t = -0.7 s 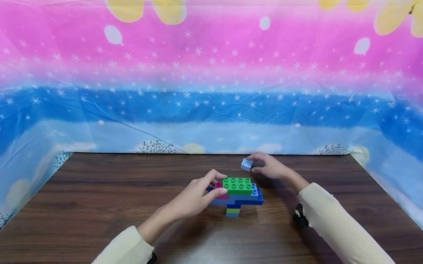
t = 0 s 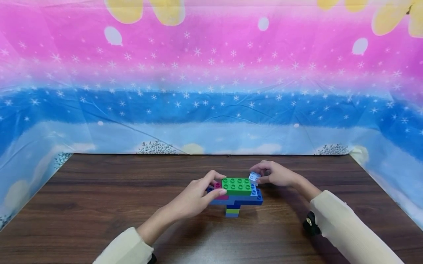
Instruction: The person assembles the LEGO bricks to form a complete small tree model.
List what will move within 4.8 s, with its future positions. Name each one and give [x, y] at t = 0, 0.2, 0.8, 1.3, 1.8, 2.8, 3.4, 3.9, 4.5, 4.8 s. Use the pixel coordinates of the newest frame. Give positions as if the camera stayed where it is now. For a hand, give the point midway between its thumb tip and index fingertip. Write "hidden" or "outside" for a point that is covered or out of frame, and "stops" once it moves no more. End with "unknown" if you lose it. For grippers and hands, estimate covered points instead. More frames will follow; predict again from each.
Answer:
small pale blue LEGO brick: [254, 177] [256, 179] [262, 185] [265, 175] [256, 167] [240, 179] stops
right hand: [247, 173] [248, 176] [257, 182] [260, 173] [251, 165] [236, 177] [234, 178] stops

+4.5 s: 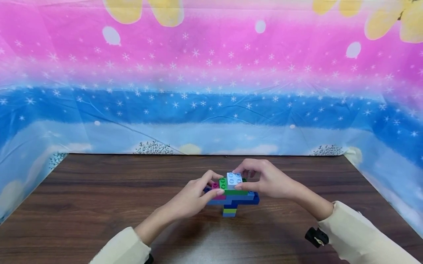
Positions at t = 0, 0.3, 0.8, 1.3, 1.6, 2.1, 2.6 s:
left hand: [219, 183] [220, 183] [219, 182] [218, 185] [214, 186] [208, 187] unknown
right hand: [230, 179] [230, 179] [232, 180] [239, 188] [243, 191] [243, 189] unknown

